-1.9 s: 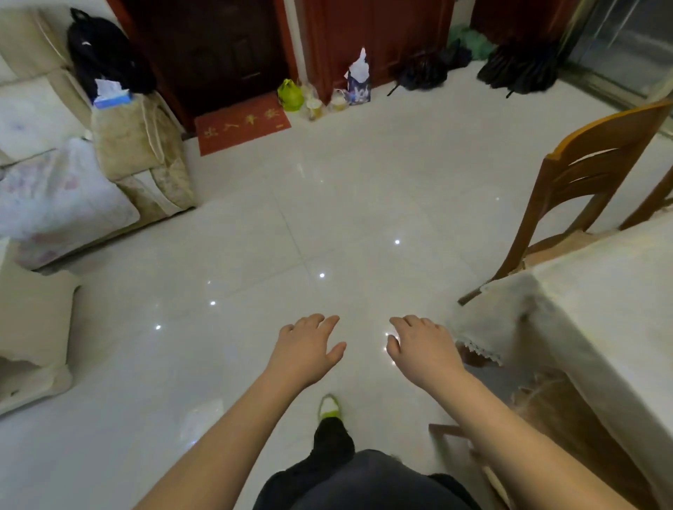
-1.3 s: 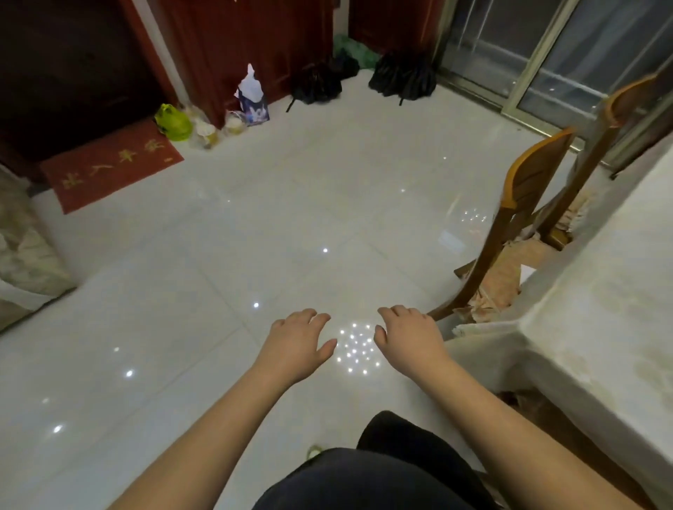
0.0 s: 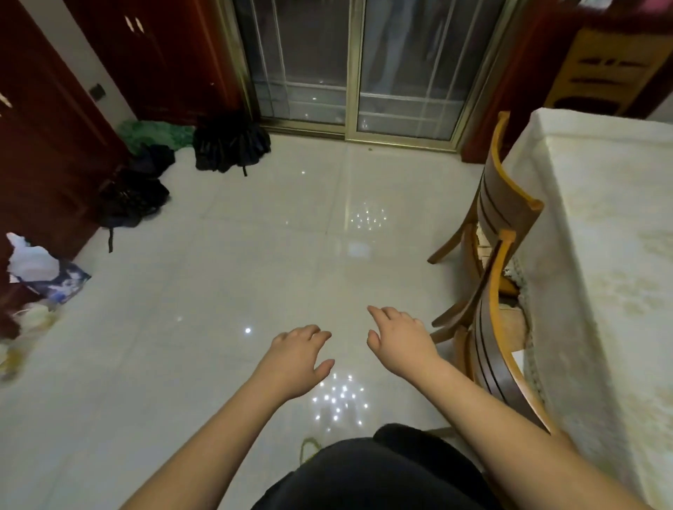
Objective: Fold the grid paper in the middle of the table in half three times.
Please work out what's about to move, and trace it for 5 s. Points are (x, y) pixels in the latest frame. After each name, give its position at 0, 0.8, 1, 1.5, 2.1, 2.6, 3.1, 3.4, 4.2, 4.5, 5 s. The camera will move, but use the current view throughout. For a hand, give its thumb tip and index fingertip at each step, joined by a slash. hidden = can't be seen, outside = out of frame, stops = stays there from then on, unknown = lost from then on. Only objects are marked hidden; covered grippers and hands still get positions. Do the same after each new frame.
white grid paper with black lines: hidden outside outside outside outside outside outside outside outside (650, 188) (641, 187)
left hand: (333, 355)/(329, 326) (408, 201)/(408, 191) (427, 185)/(429, 176) (465, 133)/(475, 131) (564, 143)/(582, 145) (636, 170)/(655, 174) (613, 197)/(616, 204) (615, 199)/(622, 205) (614, 188)/(621, 191) (594, 181)/(602, 179) (594, 178)/(592, 179)
right hand: (370, 328)/(370, 303) (437, 199)/(440, 190) (449, 186)/(454, 180) (479, 146)/(487, 148) (575, 163)/(583, 169) (636, 189)/(649, 200) outside outside (581, 208)/(590, 221) (559, 185)/(564, 194) (596, 184)/(600, 193)

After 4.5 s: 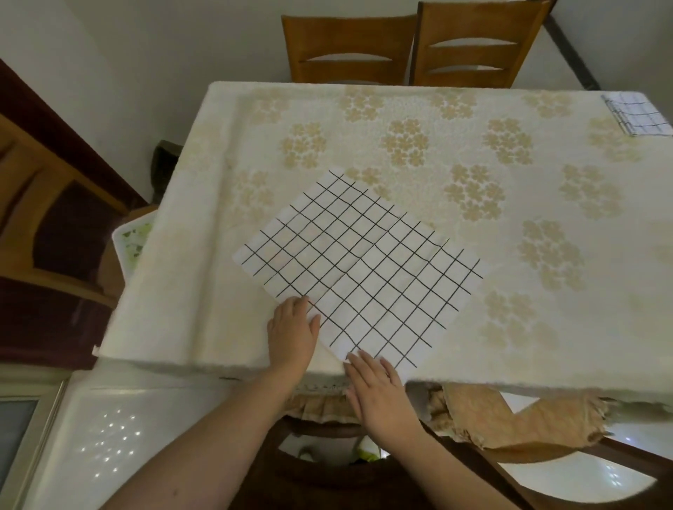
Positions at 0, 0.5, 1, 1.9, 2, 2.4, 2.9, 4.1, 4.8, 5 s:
white grid paper with black lines: (359, 268) (354, 277) (344, 280) (319, 300) (324, 301) (336, 328) (343, 360) (331, 326) (349, 329) (369, 328)
left hand: (317, 318)/(307, 302) (308, 314)/(305, 313) (292, 318)/(293, 320) (252, 313)/(252, 312) (253, 311)/(253, 311) (254, 300)/(256, 298) (236, 285)/(238, 285) (254, 306)/(253, 312) (300, 288)/(296, 280) (348, 292)/(341, 288)
right hand: (348, 390)/(348, 368) (357, 338)/(358, 326) (361, 297)/(355, 271) (370, 288)/(368, 284) (380, 289)/(381, 286) (397, 290)/(403, 283) (398, 301)/(407, 299) (333, 343)/(339, 320) (362, 345)/(361, 321) (400, 335)/(394, 317)

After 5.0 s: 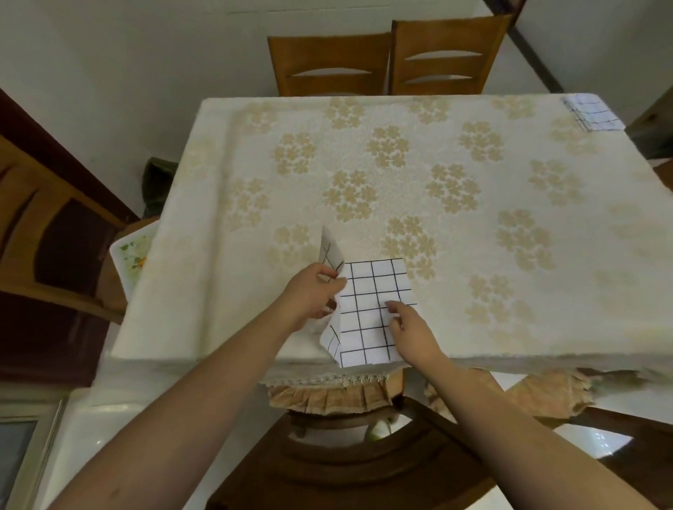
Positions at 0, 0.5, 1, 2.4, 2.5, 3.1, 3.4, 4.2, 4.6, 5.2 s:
white grid paper with black lines: (366, 310) (379, 304) (372, 308) (365, 315) (365, 315) (366, 318) (370, 318) (372, 320) (372, 320) (365, 318)
left hand: (346, 276)/(338, 275) (369, 302)/(371, 298) (356, 366)/(351, 352) (326, 361)/(323, 365) (324, 366)/(321, 370) (324, 360)/(322, 361) (333, 374)/(336, 374) (321, 347)/(322, 367) (332, 307)/(324, 310) (329, 309)/(322, 305)
right hand: (394, 316)/(387, 301) (437, 290)/(428, 286) (412, 295)/(406, 292) (342, 303)/(337, 280) (343, 302)/(337, 279) (367, 312)/(361, 294) (365, 315)/(361, 293) (387, 307)/(384, 295) (423, 313)/(423, 305) (398, 306)/(405, 319)

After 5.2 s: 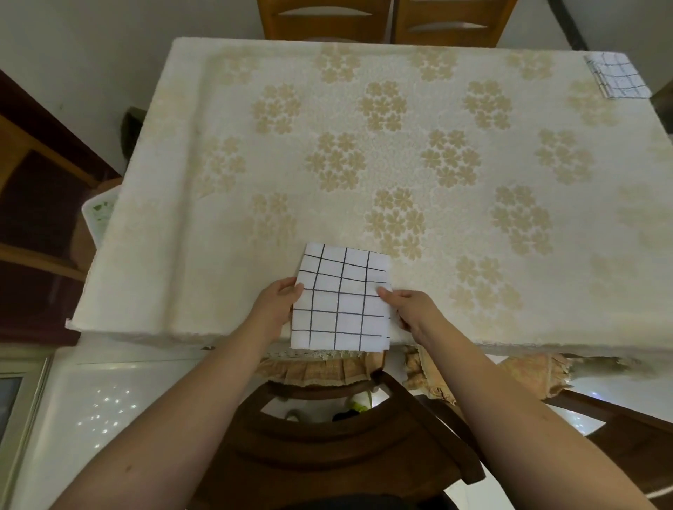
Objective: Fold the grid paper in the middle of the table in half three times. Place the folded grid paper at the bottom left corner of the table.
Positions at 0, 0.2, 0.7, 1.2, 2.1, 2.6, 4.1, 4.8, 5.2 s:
white grid paper with black lines: (342, 299) (345, 300) (340, 245) (350, 274) (346, 288) (328, 345) outside outside outside
left hand: (303, 287)/(297, 282) (307, 287)/(300, 280) (295, 228)/(294, 231) (307, 293)/(302, 291) (306, 310)/(304, 285) (285, 326)/(286, 324) outside outside outside
right hand: (377, 287)/(384, 301) (384, 285)/(386, 301) (392, 241)/(389, 254) (393, 295)/(389, 304) (385, 302)/(383, 290) (370, 343)/(368, 350) outside outside outside

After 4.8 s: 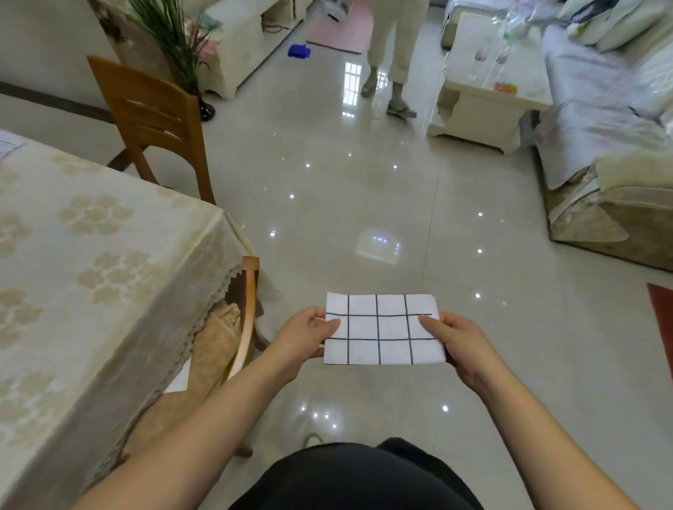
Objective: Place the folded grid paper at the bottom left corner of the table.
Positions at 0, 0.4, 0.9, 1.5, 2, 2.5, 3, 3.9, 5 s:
white grid paper with black lines: (382, 329) (382, 254) (374, 191) (312, 138) (299, 102) (296, 68) (227, 40) (138, 8) (5, 74)
left hand: (338, 322)/(337, 320) (346, 247)/(345, 251) (339, 187)/(342, 189) (280, 138)/(282, 143) (271, 104)/(272, 107) (270, 68)/(270, 73) (202, 44)/(203, 44) (125, 19)/(124, 21) (19, 85)/(26, 93)
right hand: (421, 319)/(416, 324) (415, 243)/(410, 249) (400, 181)/(397, 187) (333, 125)/(333, 130) (316, 90)/(315, 95) (313, 58)/(314, 64) (242, 32)/(246, 36) outside/(148, 3) (2, 61)/outside

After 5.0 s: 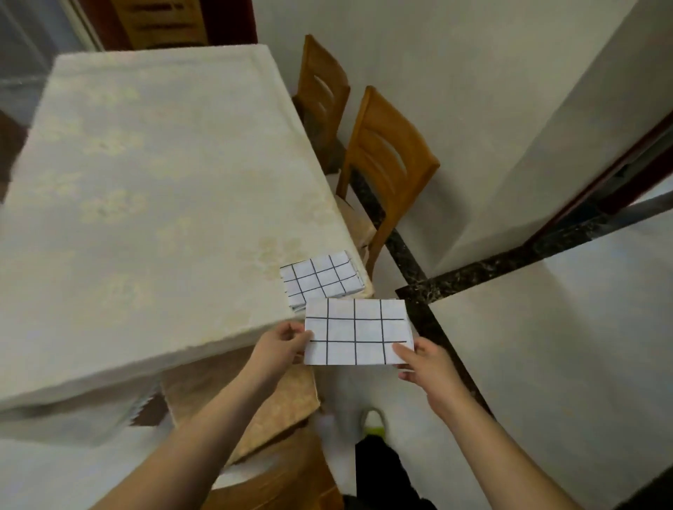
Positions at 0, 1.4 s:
white grid paper with black lines: (357, 332) (320, 277)
left hand: (310, 332)/(309, 336) (317, 292)/(298, 268)
right hand: (395, 345)/(392, 337) (329, 281)/(329, 257)

